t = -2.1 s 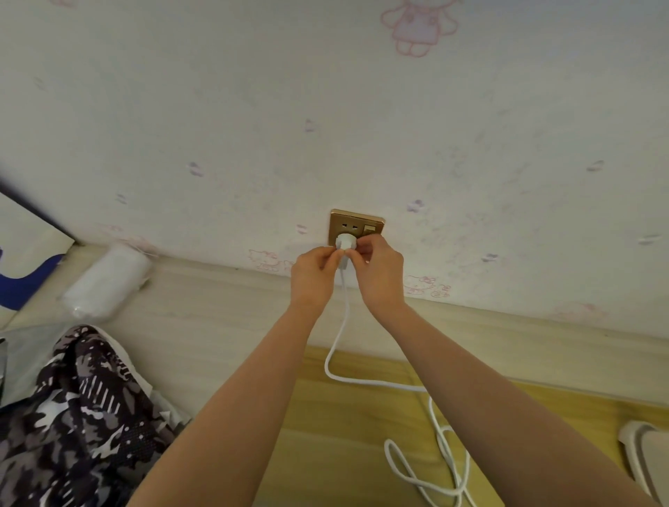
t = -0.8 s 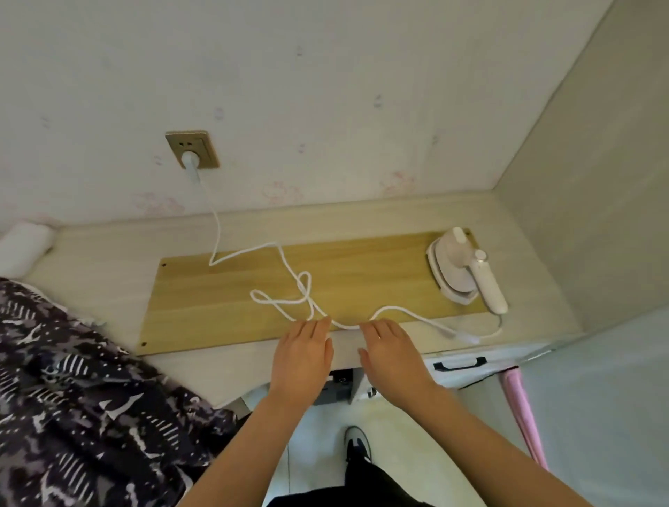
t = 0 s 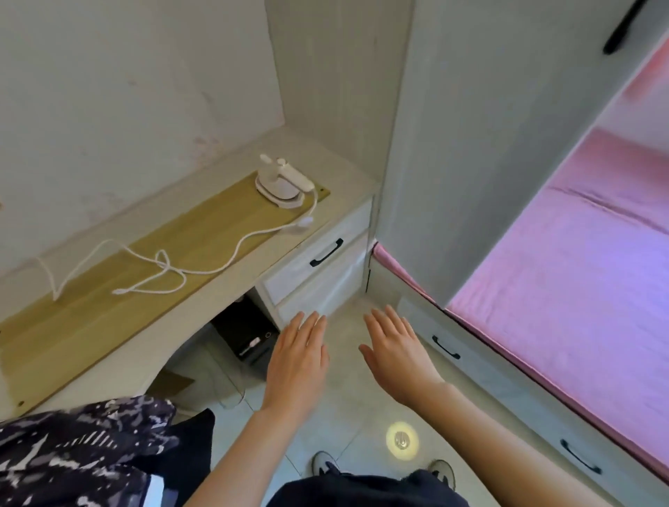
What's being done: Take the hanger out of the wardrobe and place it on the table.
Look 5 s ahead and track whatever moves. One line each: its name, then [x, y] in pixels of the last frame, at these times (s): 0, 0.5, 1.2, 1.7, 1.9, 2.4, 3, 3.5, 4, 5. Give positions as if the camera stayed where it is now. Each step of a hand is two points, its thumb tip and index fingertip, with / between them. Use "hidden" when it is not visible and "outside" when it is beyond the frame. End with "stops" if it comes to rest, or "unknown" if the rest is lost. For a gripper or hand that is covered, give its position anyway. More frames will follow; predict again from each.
left hand: [323, 345]/[321, 318] [528, 370]/[508, 341] [626, 289]/[614, 258] [578, 191]/[566, 171] [558, 167]/[547, 151] [514, 104]/[504, 86] outside outside outside outside
right hand: [359, 348]/[369, 315] [567, 393]/[577, 362] [654, 308]/[660, 286] [599, 197]/[601, 182] [581, 175]/[582, 160] [539, 100]/[533, 84] outside outside outside outside

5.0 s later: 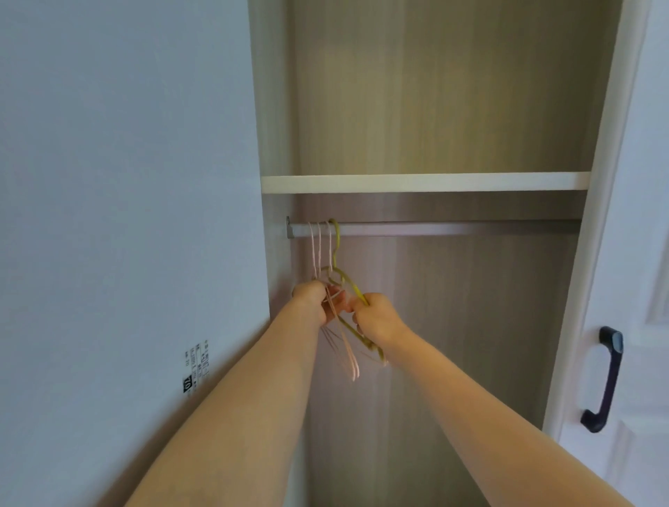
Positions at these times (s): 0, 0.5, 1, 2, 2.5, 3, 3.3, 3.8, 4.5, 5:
bunch of pink and yellow hangers: [342, 303] [366, 299] [413, 434] outside hidden hidden hidden hidden hidden outside
left hand: [323, 290]/[333, 289] [356, 280]/[362, 279] [392, 419]/[401, 412] outside unknown
right hand: [351, 304]/[348, 314] [385, 299]/[376, 310] [461, 471]/[450, 487] unknown

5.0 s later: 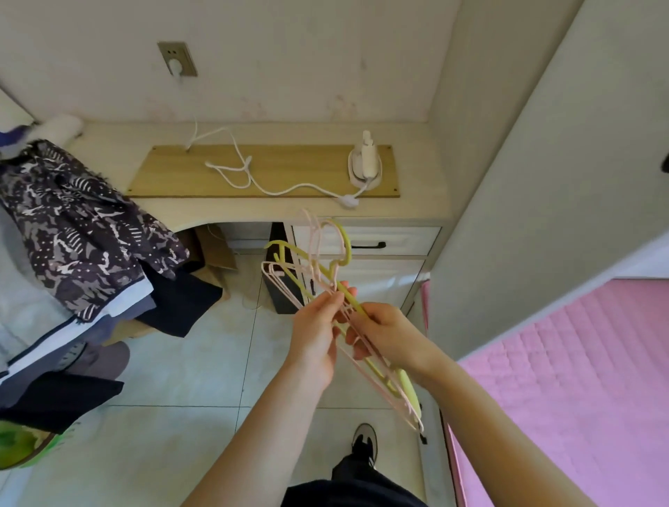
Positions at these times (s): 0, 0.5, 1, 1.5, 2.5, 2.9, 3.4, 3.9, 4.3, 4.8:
bunch of pink and yellow hangers: [337, 308] [352, 248] [357, 185] [361, 161] [434, 125] [425, 129] [428, 151] [427, 160] [425, 165] [422, 169]
left hand: [340, 296]/[348, 287] [353, 225]/[321, 216] [363, 147]/[354, 140] [376, 92]/[380, 87] [429, 77]/[437, 80] [397, 114]/[398, 125] [394, 135]/[397, 141] [390, 149]/[389, 155] [383, 158]/[376, 158] [379, 174]/[381, 176]
right hand: [348, 310]/[342, 329] [361, 254]/[362, 268] [358, 194]/[350, 197] [355, 157]/[345, 162] [430, 137]/[422, 142] [419, 154]/[414, 156] [422, 170]/[420, 179] [420, 177]/[419, 186] [414, 180]/[413, 189] [412, 183]/[410, 190]

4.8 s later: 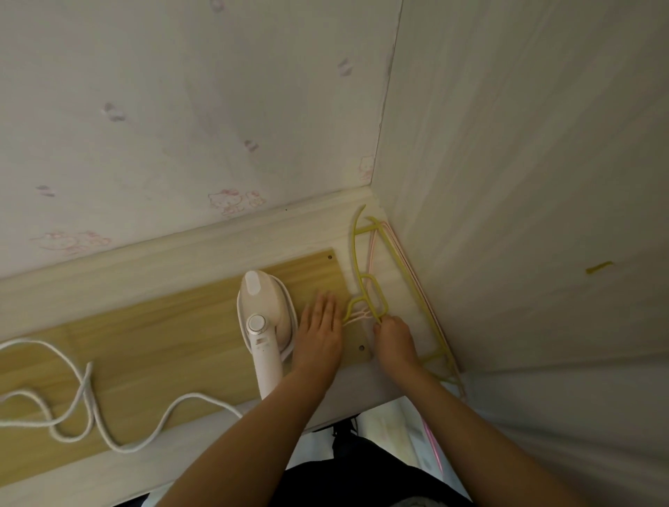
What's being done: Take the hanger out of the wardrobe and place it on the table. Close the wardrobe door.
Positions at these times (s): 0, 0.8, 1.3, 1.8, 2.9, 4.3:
white wardrobe door with black handle: [591, 434] [591, 434] [591, 434] [591, 434] [591, 434] outside
left hand: [330, 334]/[332, 319] [337, 329]/[337, 297] [335, 358]/[338, 317] [336, 468]/[352, 419] unknown
right hand: [381, 322]/[380, 327] [385, 361]/[384, 339] [389, 367]/[396, 331] [408, 487]/[427, 441] unknown

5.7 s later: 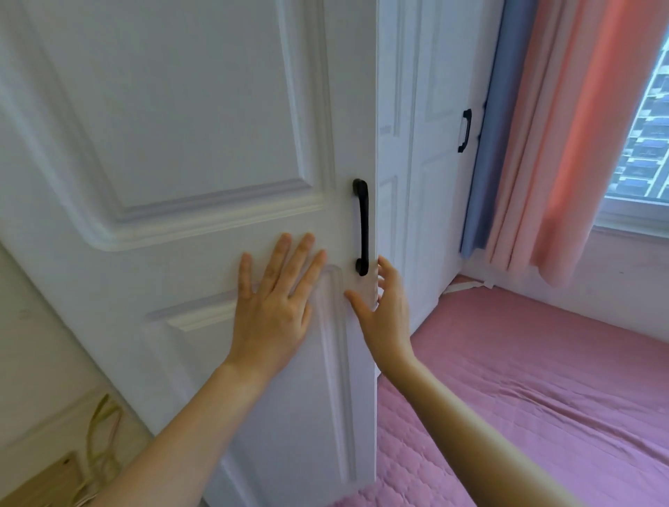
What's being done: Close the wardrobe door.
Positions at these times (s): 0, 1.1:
white wardrobe door with black handle: [230, 220] [169, 222]
left hand: [299, 292]/[315, 247] [280, 254]/[280, 220]
right hand: [347, 292]/[377, 256] [269, 299]/[290, 252]

